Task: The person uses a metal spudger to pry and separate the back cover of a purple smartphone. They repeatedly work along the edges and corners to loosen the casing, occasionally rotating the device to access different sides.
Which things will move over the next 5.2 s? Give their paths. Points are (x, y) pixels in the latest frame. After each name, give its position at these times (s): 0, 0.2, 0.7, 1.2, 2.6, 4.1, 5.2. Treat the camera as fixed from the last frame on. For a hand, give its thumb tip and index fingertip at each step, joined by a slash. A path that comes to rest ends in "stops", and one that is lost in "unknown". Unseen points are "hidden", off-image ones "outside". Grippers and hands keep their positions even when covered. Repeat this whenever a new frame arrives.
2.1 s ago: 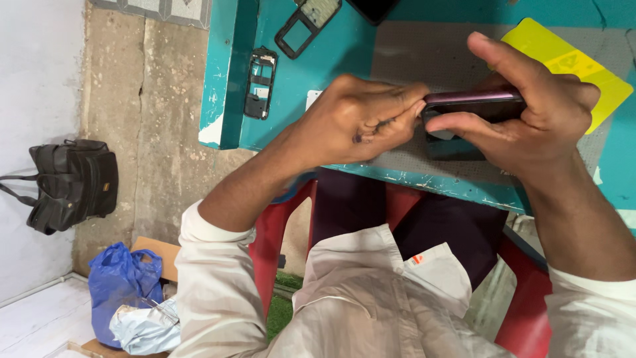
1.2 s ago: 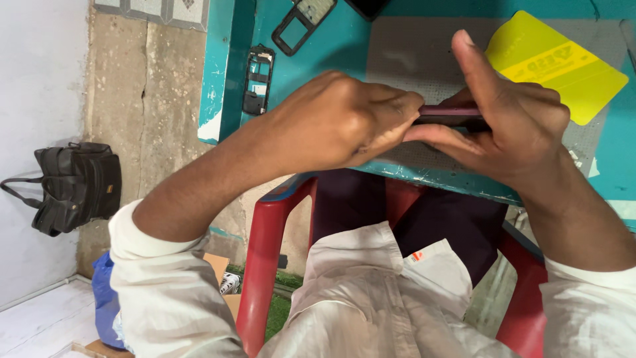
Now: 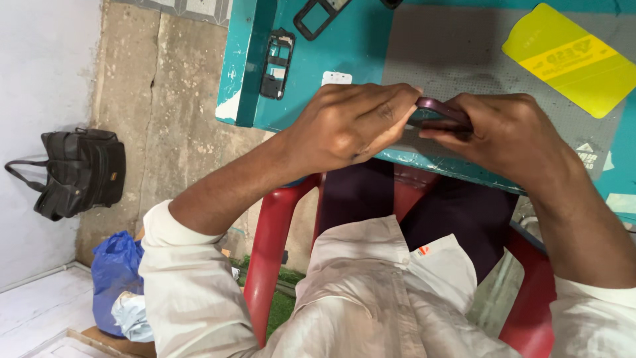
purple smartphone: (441, 115) (439, 118) (435, 122) (411, 118) (456, 198) (560, 26) (550, 31)
left hand: (406, 116)/(415, 93) (406, 118)/(416, 96) (400, 122)/(408, 101) (372, 118)/(361, 109) (380, 204)/(391, 197) (461, 77)/(476, 47) (459, 78)/(467, 52)
right hand: (428, 136)/(455, 118) (428, 138)/(456, 125) (427, 144)/(462, 131) (424, 141)/(452, 123) (506, 194)/(512, 172) (516, 39)/(556, 1) (484, 41)/outside

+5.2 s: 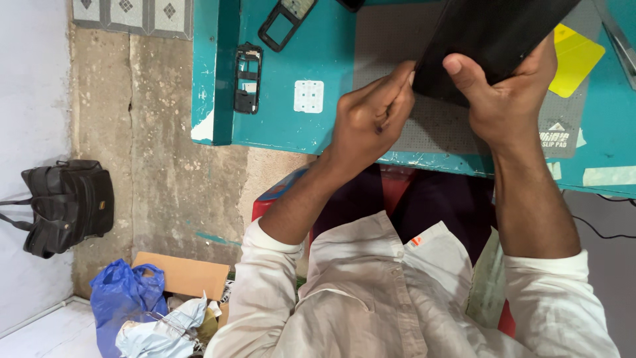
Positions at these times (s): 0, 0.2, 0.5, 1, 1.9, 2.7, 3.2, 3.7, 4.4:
purple smartphone: (492, 35) (487, 36) (477, 43) (470, 33) (459, 40) (469, 78) (458, 70) (449, 73) (449, 75)
left hand: (414, 86)/(417, 60) (412, 78)/(415, 60) (408, 74)/(411, 52) (406, 59)/(410, 39) (403, 19)/(412, 6) (430, 80)/(431, 54) (429, 64)/(437, 22) (425, 41)/(431, 11) (423, 46)/(432, 17)
right hand: (430, 51)/outside (428, 59)/(472, 14) (416, 65)/(462, 21) (407, 68)/(446, 21) (397, 88)/(432, 37) (534, 20)/(495, 24) outside/(513, 26) outside/(497, 31) (490, 5)/(493, 37)

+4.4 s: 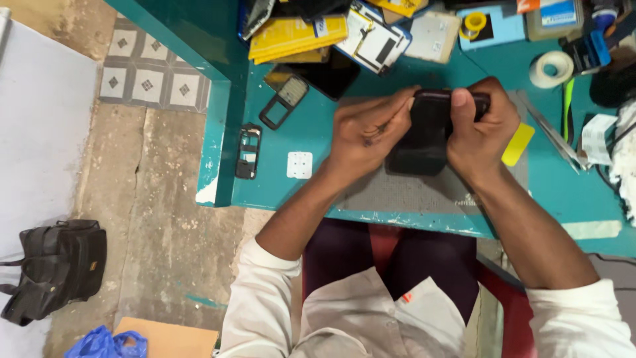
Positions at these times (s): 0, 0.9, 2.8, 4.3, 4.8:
purple smartphone: (430, 129) (426, 137) (469, 128) (392, 105) (399, 108)
left hand: (409, 108)/(414, 87) (404, 111)/(416, 87) (434, 160)/(445, 125) (392, 84)/(391, 85) (397, 86)/(398, 86)
right hand: (456, 81)/(463, 102) (453, 87)/(455, 107) (568, 79)/(530, 96) (424, 115)/(426, 99) (428, 110)/(432, 102)

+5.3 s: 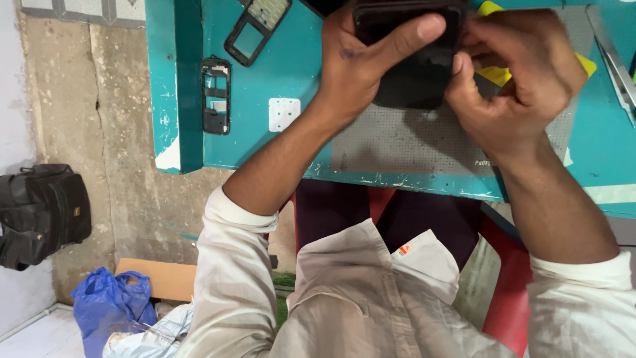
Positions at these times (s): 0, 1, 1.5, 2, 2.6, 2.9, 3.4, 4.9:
purple smartphone: (410, 52) (421, 62) (426, 65) (434, 76) (435, 80) (436, 84) (444, 92) (454, 94)
left hand: (431, 33)/(434, 20) (446, 55)/(441, 39) (453, 64)/(446, 49) (460, 91)/(443, 73) (461, 102)/(438, 83) (461, 108)/(440, 85) (464, 119)/(446, 92) (410, 61)/(428, 72)
right hand: (461, 54)/(471, 40) (470, 62)/(486, 26) (484, 60)/(494, 39) (493, 74)/(498, 57) (488, 77)/(502, 56) (487, 82)/(500, 64) (491, 104)/(497, 87) (492, 92)/(498, 60)

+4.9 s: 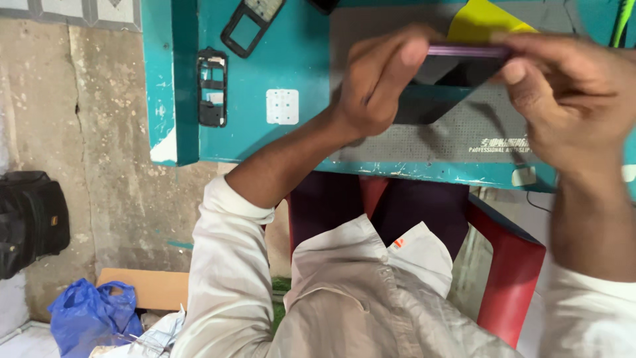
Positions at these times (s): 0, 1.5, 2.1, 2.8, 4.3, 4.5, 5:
purple smartphone: (452, 78) (493, 35) (500, 65) (508, 61) (472, 64) (452, 53) (438, 50)
left hand: (412, 43)/(426, 59) (455, 72)/(465, 32) (467, 107)/(486, 49) (473, 100)/(491, 47) (433, 115)/(486, 4) (441, 75)/outside (437, 55)/(444, 4)
right hand: (488, 74)/(492, 45) (492, 64)/outside (480, 75)/(535, 10) (492, 71)/(549, 0) (452, 107)/outside (437, 99)/outside (430, 53)/outside

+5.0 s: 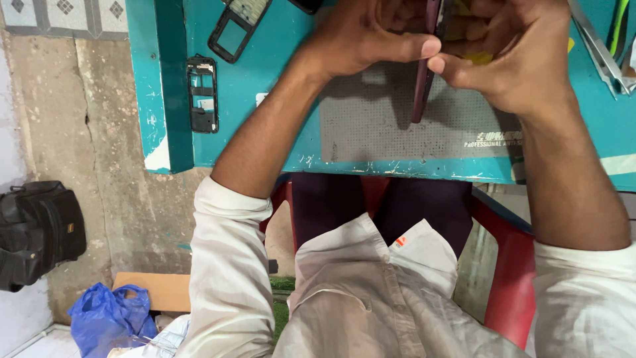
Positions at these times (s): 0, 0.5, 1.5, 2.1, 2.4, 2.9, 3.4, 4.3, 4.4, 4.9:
purple smartphone: (429, 48) (453, 8) (452, 5) (436, 20) (436, 23) (440, 25) (458, 5) outside outside outside
left hand: (429, 52)/outside (429, 45)/(441, 4) (423, 42)/outside (419, 44)/outside (420, 45)/outside (427, 45)/outside (430, 33)/outside (418, 25)/outside (418, 23)/outside (420, 17)/outside
right hand: (419, 53)/outside outside outside outside/(500, 17) outside/(503, 27) (534, 4)/(507, 32) outside outside outside outside

